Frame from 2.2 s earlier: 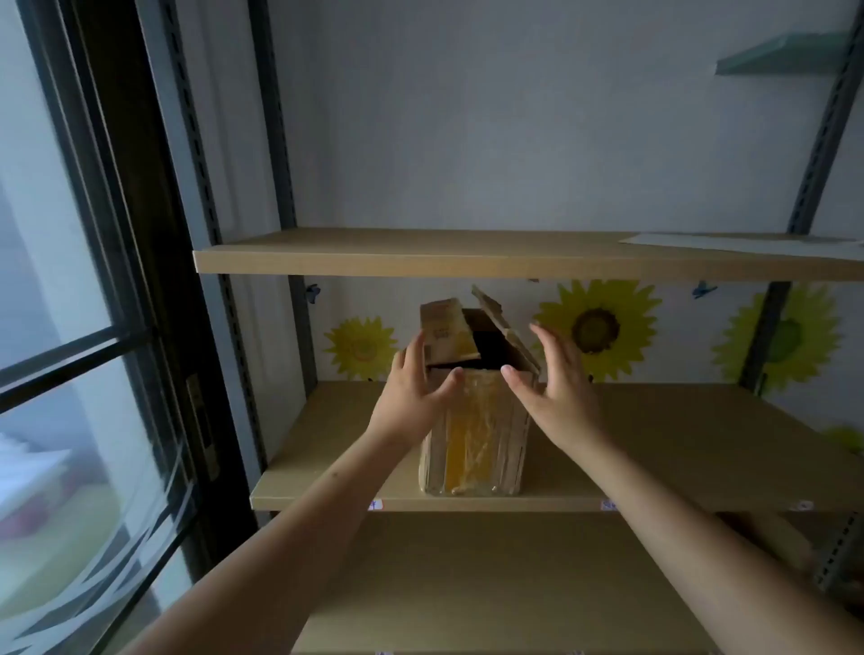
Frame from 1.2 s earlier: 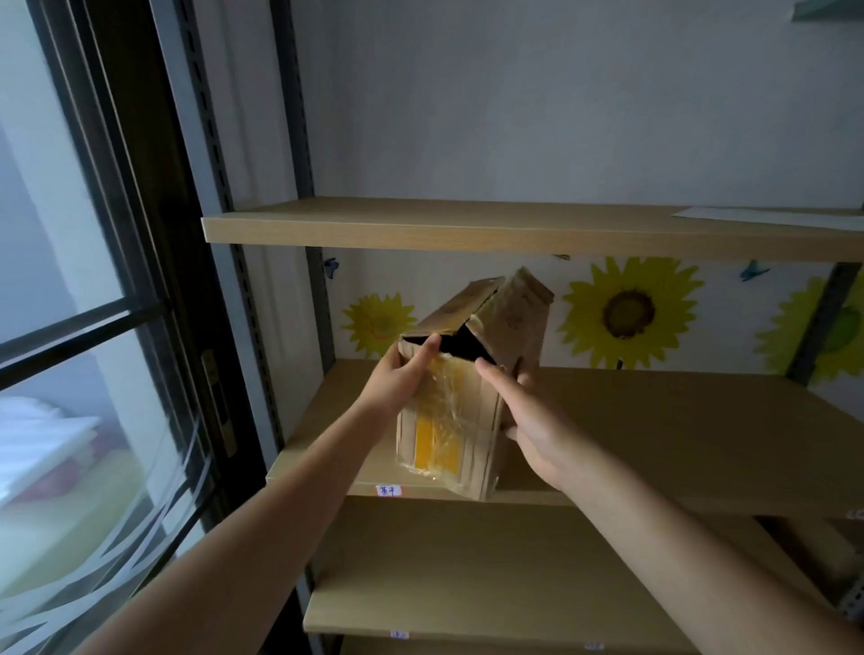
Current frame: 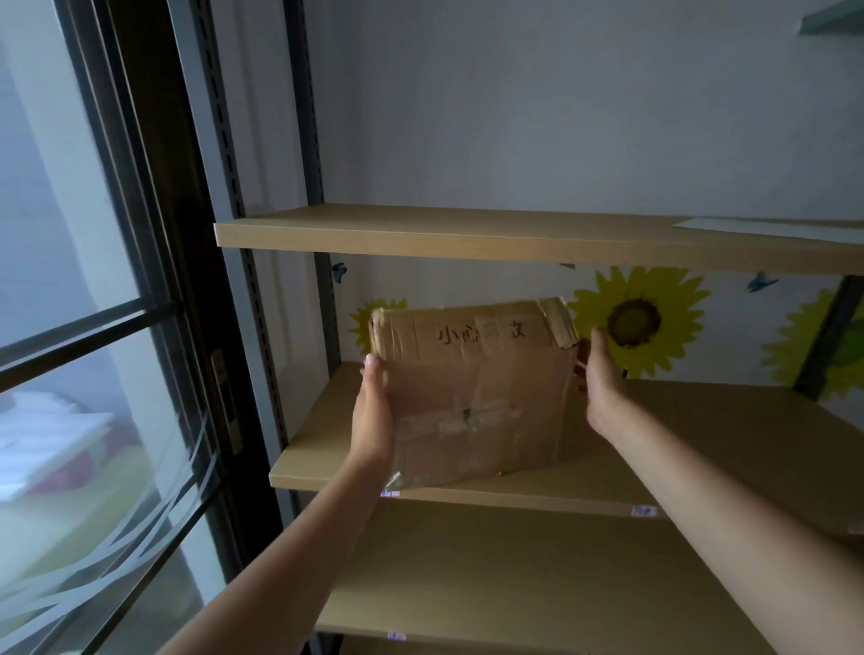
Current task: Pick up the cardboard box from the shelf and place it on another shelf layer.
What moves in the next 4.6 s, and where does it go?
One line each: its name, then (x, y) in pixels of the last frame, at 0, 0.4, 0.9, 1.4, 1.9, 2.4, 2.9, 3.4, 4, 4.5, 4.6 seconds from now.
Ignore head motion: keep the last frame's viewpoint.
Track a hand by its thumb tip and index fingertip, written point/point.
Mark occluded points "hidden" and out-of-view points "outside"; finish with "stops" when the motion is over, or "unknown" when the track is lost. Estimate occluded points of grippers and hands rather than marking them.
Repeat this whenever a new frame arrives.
wide cardboard box with yellow tape: (473, 392) (472, 397) (517, 403) (596, 441) outside outside hidden hidden hidden hidden hidden
left hand: (370, 354)/(384, 359) (429, 411)/(408, 381) (460, 420)/(440, 388) (524, 452)/(503, 412) (742, 552)/(702, 479) outside outside unknown
right hand: (596, 324)/(584, 347) (522, 393)/(559, 372) (574, 410)/(612, 402) (674, 469)/(735, 459) outside unknown

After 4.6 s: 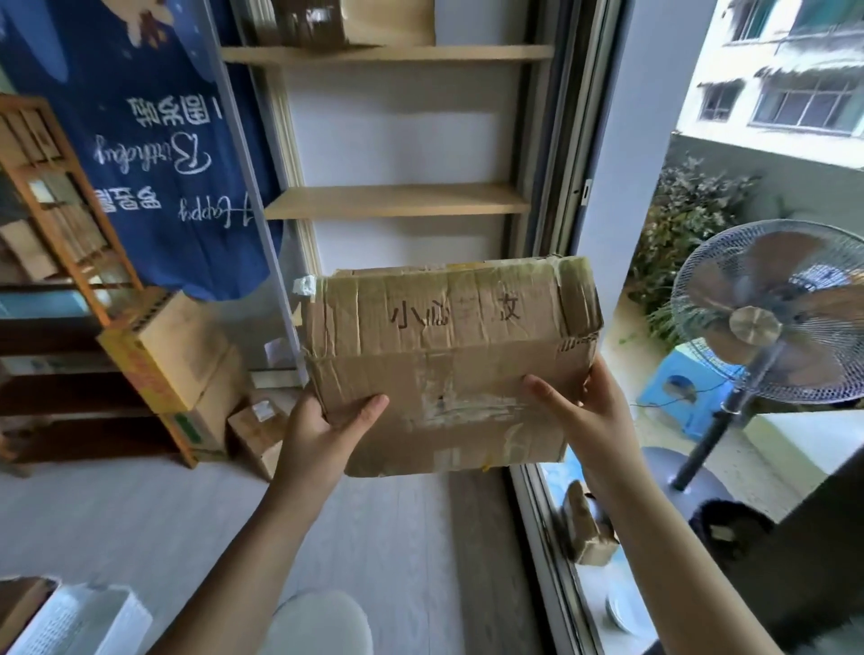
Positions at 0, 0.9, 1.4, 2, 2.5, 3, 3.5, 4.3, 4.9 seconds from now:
wide cardboard box with yellow tape: (451, 367) (450, 283) (470, 250) (452, 222) (446, 214) (455, 233) (453, 250) (431, 247) (389, 246)
left hand: (382, 400)/(367, 378) (403, 303)/(385, 300) (434, 272)/(413, 271) (417, 249)/(410, 241) (413, 235)/(408, 230) (427, 256)/(420, 248) (415, 278)/(417, 274) (381, 258)/(395, 257) (348, 260)/(359, 253)
right hand: (526, 380)/(545, 342) (503, 293)/(515, 279) (514, 258)/(523, 243) (488, 228)/(499, 216) (477, 219)/(487, 210) (488, 241)/(489, 230) (498, 253)/(485, 253) (469, 247)/(454, 249) (434, 255)/(418, 250)

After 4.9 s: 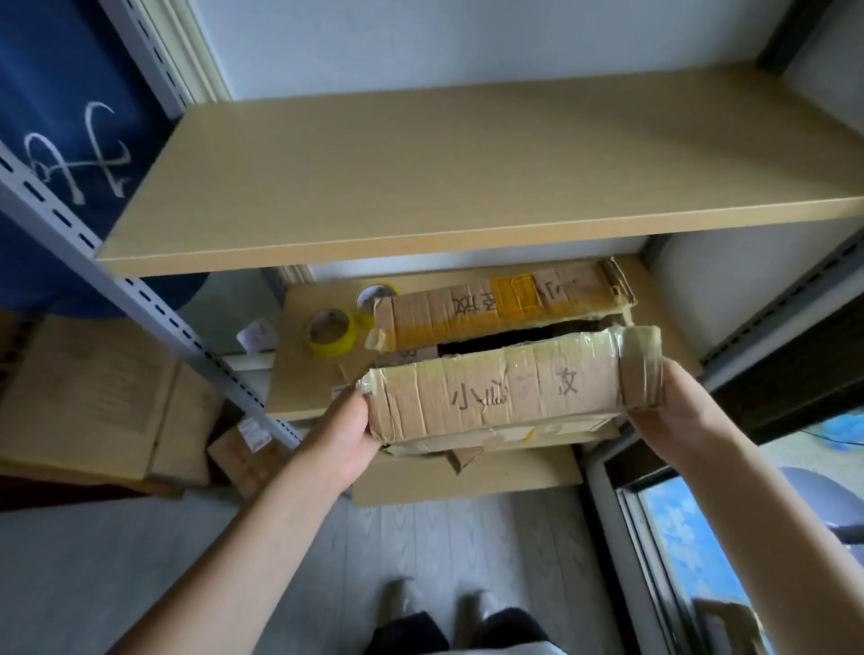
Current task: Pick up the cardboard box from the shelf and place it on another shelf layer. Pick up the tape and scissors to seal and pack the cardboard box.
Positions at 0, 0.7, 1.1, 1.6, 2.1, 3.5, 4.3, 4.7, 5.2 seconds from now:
wide cardboard box with yellow tape: (508, 362) (462, 477) (443, 519) (577, 490) (627, 459) (553, 409) stops
long narrow cardboard box: hidden hidden (395, 418) (395, 418) (395, 418) (395, 418) (385, 432) (376, 486) (376, 568)
left hand: (380, 363)/(416, 365) (362, 477)/(388, 488) (358, 503)/(375, 511) (508, 460)/(505, 437) (576, 395)/(565, 389) (396, 453)/(404, 437) (394, 468)/(386, 468) (404, 513)/(371, 496) (346, 584)/(343, 584)
right hand: (615, 348)/(584, 353) (539, 476)/(521, 461) (500, 521)/(496, 503) (628, 538)/(606, 512) (642, 506)/(646, 495) (429, 451)/(426, 433) (406, 454)/(412, 457) (396, 497)/(406, 511) (411, 555)/(417, 566)

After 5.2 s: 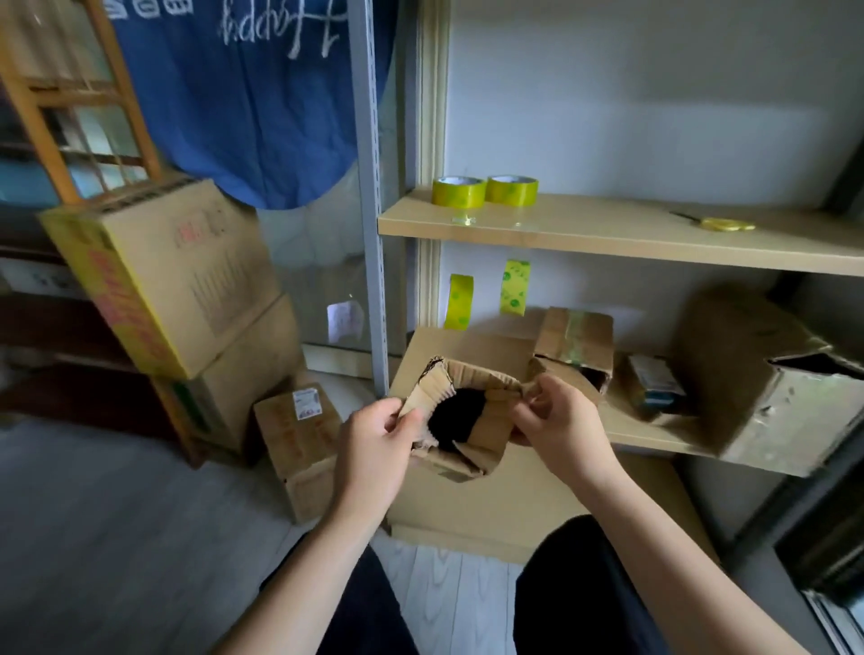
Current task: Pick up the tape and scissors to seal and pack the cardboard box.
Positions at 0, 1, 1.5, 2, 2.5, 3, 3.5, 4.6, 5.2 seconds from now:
long narrow cardboard box: (459, 419) (478, 450) (480, 454) (477, 424) (479, 412) (478, 409) (504, 419) (499, 414) (493, 412)
left hand: (415, 412)/(406, 431) (461, 432)/(468, 391) (439, 426)/(443, 413) (448, 414)/(448, 423) (460, 344)/(450, 362) (439, 331)/(418, 355) (475, 389)/(463, 361) (471, 353)/(488, 353) (463, 356)/(458, 324)
right hand: (518, 407)/(528, 413) (517, 456)/(508, 452) (484, 424)/(489, 431) (491, 393)/(495, 402) (476, 371)/(472, 374) (468, 398)/(489, 415) (500, 302)/(545, 358) (509, 342)/(515, 346) (482, 363)/(488, 372)

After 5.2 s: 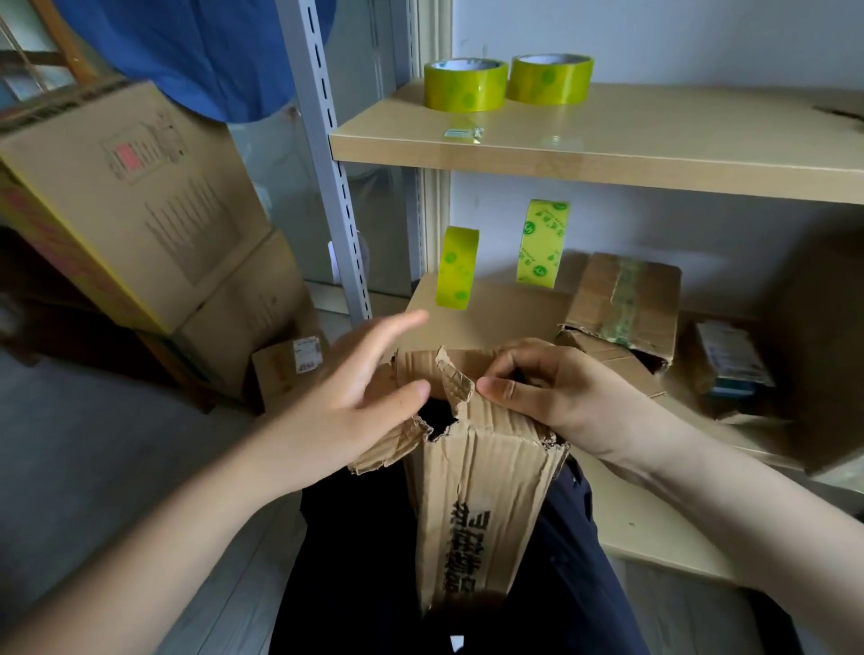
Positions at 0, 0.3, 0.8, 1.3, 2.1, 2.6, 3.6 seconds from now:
long narrow cardboard box: (479, 479) (473, 483) (482, 477) (469, 483) (459, 393) stops
yellow-green printed tape roll: (543, 243) (543, 243) (543, 243) (543, 243) (543, 243) (542, 239) (550, 202)
left hand: (437, 381)/(437, 320) (391, 343)/(400, 330) (472, 404)/(476, 349) (471, 412)/(445, 314) (449, 233)/(425, 218) (534, 191)/(514, 202) (573, 138)/(579, 177)
right hand: (472, 386)/(481, 398) (461, 397)/(478, 402) (550, 305)/(545, 289) (483, 402)/(460, 336) (585, 222)/(559, 241) (535, 221)/(543, 268) (552, 145)/(538, 176)

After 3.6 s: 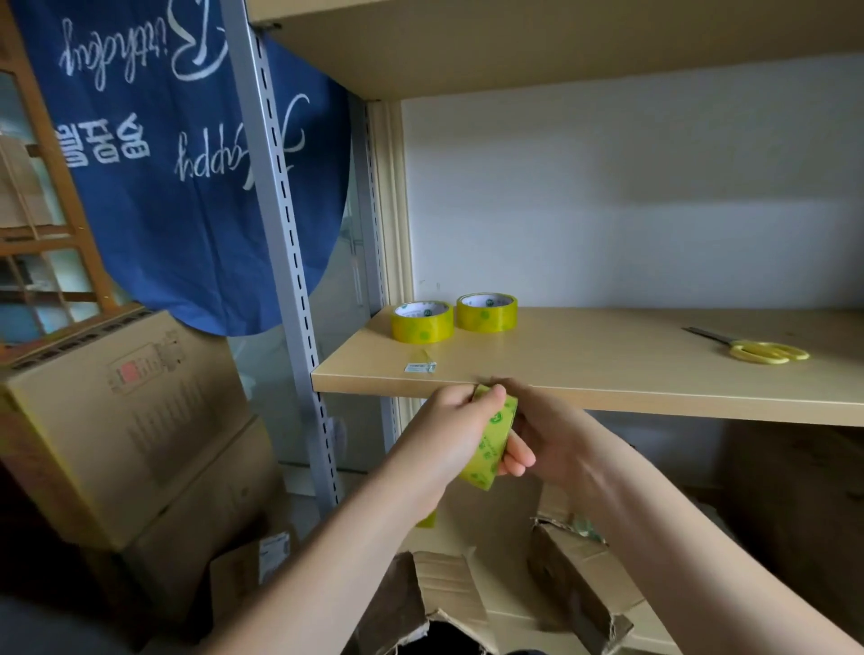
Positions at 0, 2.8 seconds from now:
yellow-green printed tape roll: (489, 438) outside
left hand: (499, 389)/(508, 417) outside
right hand: (488, 382)/(480, 408) (420, 477)/(387, 496)

